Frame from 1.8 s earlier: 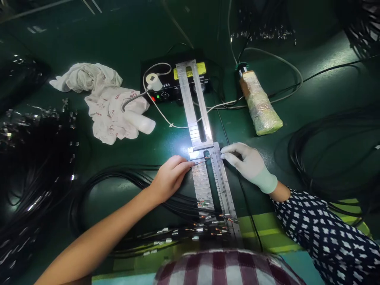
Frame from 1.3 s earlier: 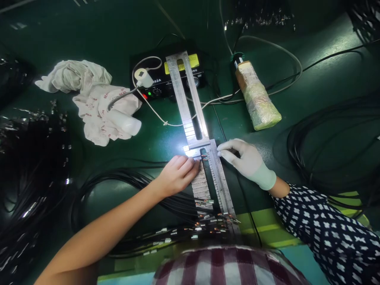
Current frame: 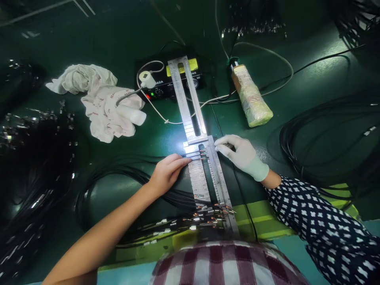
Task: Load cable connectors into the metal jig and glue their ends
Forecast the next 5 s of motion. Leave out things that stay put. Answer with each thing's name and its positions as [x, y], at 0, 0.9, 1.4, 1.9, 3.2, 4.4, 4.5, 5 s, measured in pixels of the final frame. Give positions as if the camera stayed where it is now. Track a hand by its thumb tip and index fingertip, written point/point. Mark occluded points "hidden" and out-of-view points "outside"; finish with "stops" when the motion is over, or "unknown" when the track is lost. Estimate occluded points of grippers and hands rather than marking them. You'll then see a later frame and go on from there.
black cable with connector: hidden hidden [185, 189] [190, 163] [189, 165] hidden hidden hidden
black cable with connector: hidden hidden hidden [197, 175] [197, 175] [190, 167] stops
left hand: [183, 164]/[192, 161] [184, 168]/[194, 161] [183, 188]/[184, 191] [189, 167]/[198, 164] [191, 177]/[197, 168] [189, 169]/[190, 170] [189, 168]/[191, 169] [190, 174]/[198, 168]
right hand: [219, 146]/[215, 147] [218, 145]/[215, 145] [221, 158]/[217, 158] stops

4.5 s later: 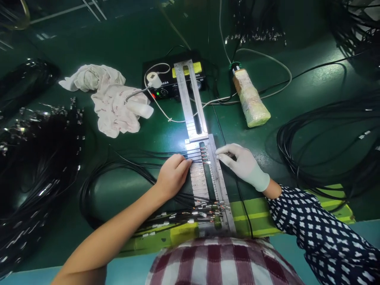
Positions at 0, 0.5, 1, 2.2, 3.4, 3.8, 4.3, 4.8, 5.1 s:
black cable with connector: hidden hidden hidden [174, 177] [190, 168] [190, 168] [190, 169] [190, 170] hidden
left hand: [190, 164]/[191, 165] [190, 170]/[198, 164] [188, 173]/[195, 164] [173, 179]/[174, 182] [187, 175]/[197, 168] [185, 174]/[194, 168] [200, 172]/[208, 165] [194, 176]/[203, 168] [181, 196]/[186, 192]
right hand: [220, 155]/[216, 155] [219, 155]/[216, 155] [220, 155]/[216, 155] [224, 163]/[219, 162] stops

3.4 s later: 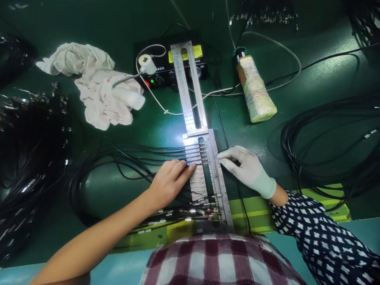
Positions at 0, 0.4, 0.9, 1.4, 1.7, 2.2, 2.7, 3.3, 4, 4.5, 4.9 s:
black cable with connector: hidden hidden hidden hidden [182, 190] [189, 168] [188, 169] [189, 170] [187, 171] hidden hidden
black cable with connector: hidden hidden hidden hidden hidden hidden hidden hidden [187, 192] [190, 173] [191, 173]
left hand: [185, 173]/[195, 166] [182, 171]/[192, 165] [198, 169]/[207, 162] [192, 173]/[202, 165] [178, 194]/[184, 190] [191, 172]/[195, 171] [190, 176]/[200, 171] [187, 182]/[196, 173] [184, 193]/[189, 193] [189, 183]/[201, 174] [191, 181]/[201, 172]
right hand: [222, 158]/[218, 159] [221, 159]/[217, 159] [222, 159]/[217, 158] [222, 159]/[217, 157] [222, 160]/[217, 159] [222, 160]/[217, 160] [227, 166]/[214, 162] [224, 171]/[208, 168] [224, 169]/[209, 161] stops

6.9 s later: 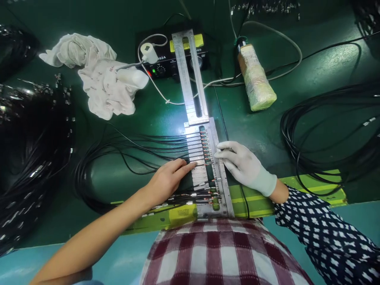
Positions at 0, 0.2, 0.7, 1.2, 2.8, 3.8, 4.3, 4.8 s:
bundle of black cables: [89, 158] [89, 158] [89, 158] [89, 158] [83, 174] [84, 158] stops
black cable with connector: hidden hidden hidden hidden hidden [164, 165] [157, 163] [178, 160]
left hand: [181, 172]/[196, 164] [182, 169]/[197, 161] [186, 172]/[197, 164] [197, 170]/[206, 162] [165, 198]/[164, 188] [161, 168]/[167, 165] [151, 167]/[152, 163] [182, 163]/[190, 159]
right hand: [225, 159]/[216, 158] [225, 159]/[215, 157] [225, 157]/[216, 157] [223, 156]/[216, 156] [215, 144]/[211, 138] [215, 144]/[211, 137] [217, 143]/[214, 133] [224, 147]/[217, 135]

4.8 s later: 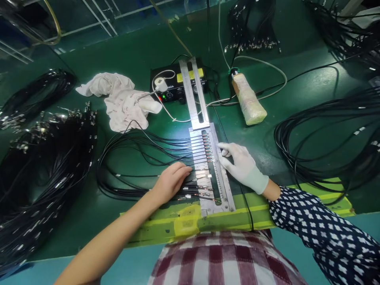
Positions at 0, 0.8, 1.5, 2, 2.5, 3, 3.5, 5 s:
black cable with connector: [183, 170] [192, 166] hidden hidden hidden hidden hidden hidden
black cable with connector: hidden hidden [193, 177] [172, 190] [180, 178] [188, 174] [192, 170] [191, 172]
left hand: [186, 173]/[194, 170] [194, 171]/[203, 166] [195, 180]/[195, 178] [171, 193]/[172, 192] [179, 181]/[181, 176] [186, 178]/[194, 174] [192, 174]/[196, 172] [203, 173]/[213, 168]

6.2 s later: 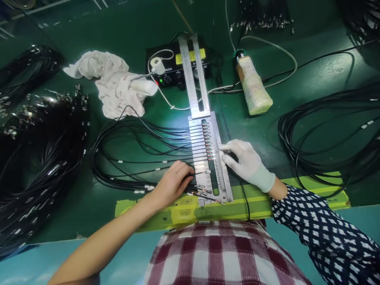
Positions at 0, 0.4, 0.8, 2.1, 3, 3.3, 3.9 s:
black cable with connector: [190, 173] [194, 166] [194, 163] [187, 168] hidden hidden hidden
black cable with connector: hidden hidden hidden hidden [185, 182] [190, 172] [193, 169]
left hand: [192, 176]/[195, 176] [192, 169]/[204, 164] [196, 170]/[207, 163] [184, 197]/[187, 198] [184, 184]/[187, 183] [183, 177]/[193, 170] [183, 173]/[198, 166]

